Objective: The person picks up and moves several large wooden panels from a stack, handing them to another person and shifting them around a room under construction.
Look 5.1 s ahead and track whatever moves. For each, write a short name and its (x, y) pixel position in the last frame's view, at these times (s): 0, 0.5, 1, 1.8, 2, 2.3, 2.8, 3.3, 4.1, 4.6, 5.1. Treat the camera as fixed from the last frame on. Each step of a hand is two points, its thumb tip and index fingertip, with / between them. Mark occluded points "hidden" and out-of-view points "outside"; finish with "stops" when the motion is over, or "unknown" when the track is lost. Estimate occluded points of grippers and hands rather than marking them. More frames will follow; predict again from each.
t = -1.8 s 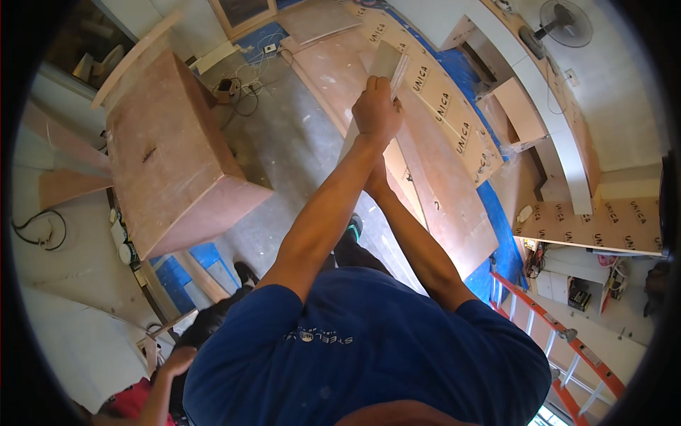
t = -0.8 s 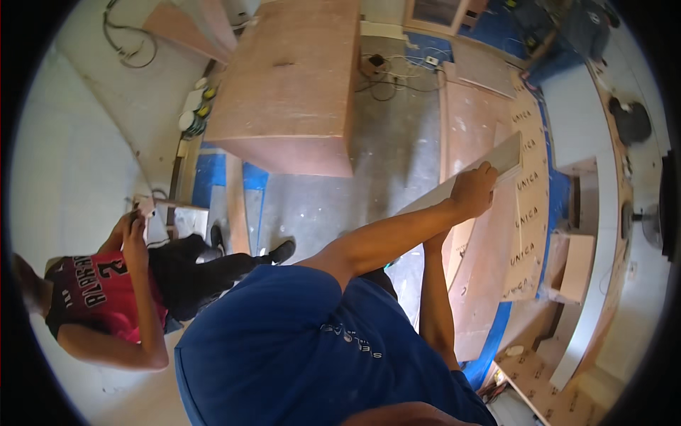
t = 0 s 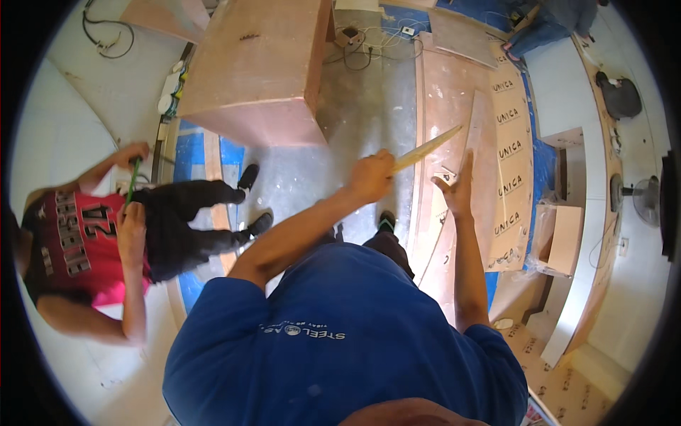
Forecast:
large square plywood panel: (378, 176) (364, 204) (334, 215) (320, 187) (297, 179) (248, 108) stops
left hand: (388, 176)/(389, 168) (335, 233)/(324, 225) (273, 264)/(264, 266) (312, 306)/(312, 306) (313, 277)/(310, 276) (317, 270)/(316, 271) (320, 280)/(315, 286) (290, 222)/(296, 225) (391, 220)/(383, 202) (344, 230)/(334, 228) (341, 258)/(338, 262)
right hand: (436, 176)/(468, 152) (412, 200)/(419, 187) (344, 233)/(347, 221) (334, 191)/(325, 170) (352, 197)/(339, 171) (360, 215)/(356, 189) (423, 239)/(430, 236) (399, 204)/(398, 199) (444, 229)/(445, 228) (440, 194)/(438, 193) (436, 220)/(434, 216)

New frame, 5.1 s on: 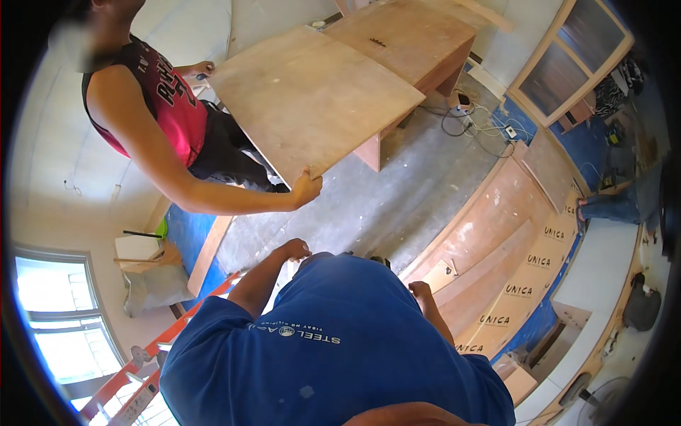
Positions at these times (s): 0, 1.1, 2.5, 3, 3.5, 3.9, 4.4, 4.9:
left hand: (311, 255)/(307, 256) (315, 254)/(310, 257) (417, 207)/(413, 204) (414, 181)/(410, 180) (421, 155)/(413, 156) (406, 172)/(397, 177) (408, 181)/(409, 190) (419, 178)/(420, 186)
right hand: (409, 293)/(409, 288) (406, 297)/(408, 291) (439, 279)/(439, 280) (461, 246)/(460, 246) (492, 183)/(490, 184) (499, 157)/(497, 159) (489, 121)/(489, 122) (444, 71)/(440, 71)

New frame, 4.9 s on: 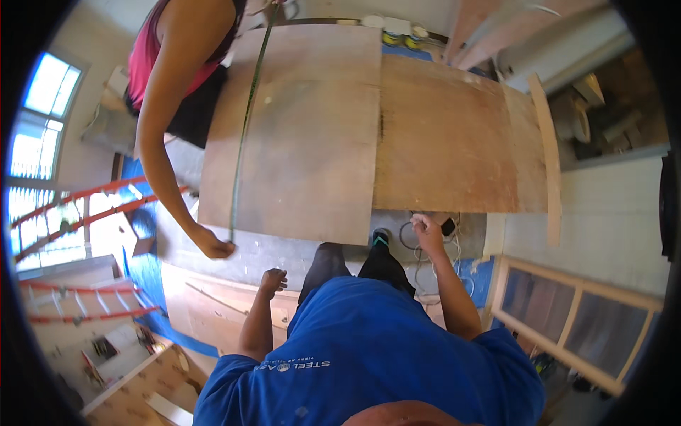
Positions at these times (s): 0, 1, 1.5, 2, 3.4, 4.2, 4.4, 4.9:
large square plywood panel: (298, 133) (300, 145) (292, 146) (294, 138) (295, 149) (298, 155) (304, 157) (300, 142)
left hand: (285, 271)/(285, 274) (309, 227)/(318, 228) (312, 229)/(319, 231) (310, 230)/(318, 231) (311, 230)/(317, 233) (311, 231)/(318, 233) (312, 230)/(319, 232) (310, 233)/(316, 237)
right hand: (416, 223)/(415, 217) (378, 223)/(363, 203) (378, 225)/(364, 206) unknown

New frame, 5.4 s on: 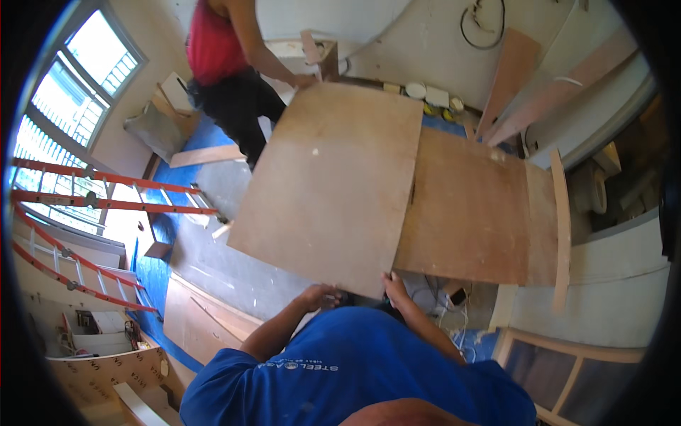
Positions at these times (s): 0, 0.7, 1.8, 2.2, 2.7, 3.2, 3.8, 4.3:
large square plywood panel: (332, 186) (321, 185) (314, 189) (309, 194) (213, 149) stops
left hand: (334, 288)/(338, 290) (263, 248)/(271, 248) (267, 248)/(272, 247) (266, 247)/(273, 246) (301, 297)/(305, 300) (336, 369)/(338, 372) (321, 364)/(325, 368) (338, 386)/(342, 388)
right hand: (382, 273)/(382, 274) (385, 272)/(389, 270) (379, 278)/(390, 268) (386, 272)/(391, 271) (389, 283)/(393, 286) (385, 277)/(384, 277) (304, 333)/(315, 325) outside

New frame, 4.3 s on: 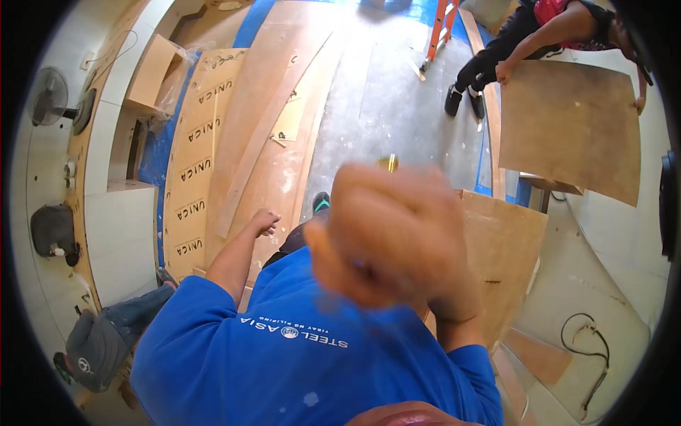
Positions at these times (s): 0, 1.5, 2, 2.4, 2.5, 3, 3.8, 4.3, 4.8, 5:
left hand: (280, 217)/(276, 221) (301, 172)/(291, 179) (267, 223)/(267, 229) (300, 279)/(304, 283) (330, 291)/(336, 295) (341, 307)/(347, 307) (287, 317)/(290, 315) (353, 331)/(359, 331) (343, 339)/(347, 337) (327, 348)/(331, 346)
right hand: (320, 240)/(370, 244) (393, 261)/(393, 257) (409, 237)/(410, 236) (417, 142)/(417, 142) (410, 115)/(409, 116) (366, 171)/(362, 168) (387, 211)/(385, 209) (272, 184)/(272, 183) (290, 229)/(291, 228) (291, 251)/(293, 247)

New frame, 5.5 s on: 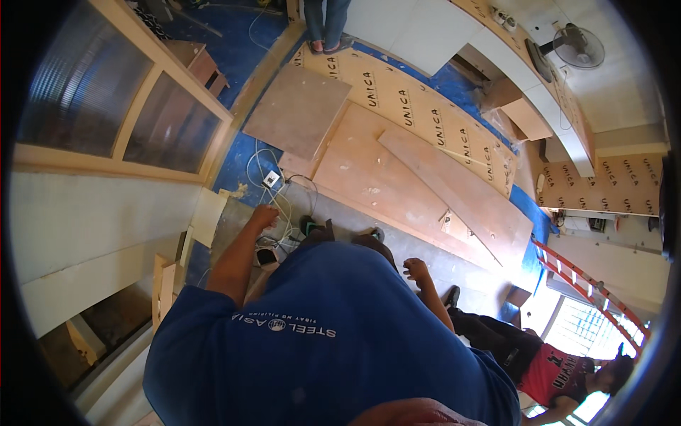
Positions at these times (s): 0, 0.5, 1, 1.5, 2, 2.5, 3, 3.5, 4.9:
smaller plywood panel: (298, 111) (298, 111) (298, 111) (309, 129) (296, 89) (396, 178) (455, 292) (456, 318) (504, 317)
left hand: (280, 212)/(278, 217) (278, 241)/(277, 243) (287, 262)/(290, 265) (315, 310)/(319, 313) (285, 288)/(288, 289) (264, 226)/(264, 229) (334, 185)/(332, 184) (399, 193)/(393, 193) (474, 236)/(471, 234)
right hand: (404, 270)/(404, 267) (409, 268)/(407, 268) (350, 179)/(351, 183) (315, 136)/(316, 140) (308, 82)/(317, 85) (401, 202)/(404, 202) (449, 298)/(446, 299) (445, 324)/(440, 325) (491, 321)/(484, 324)

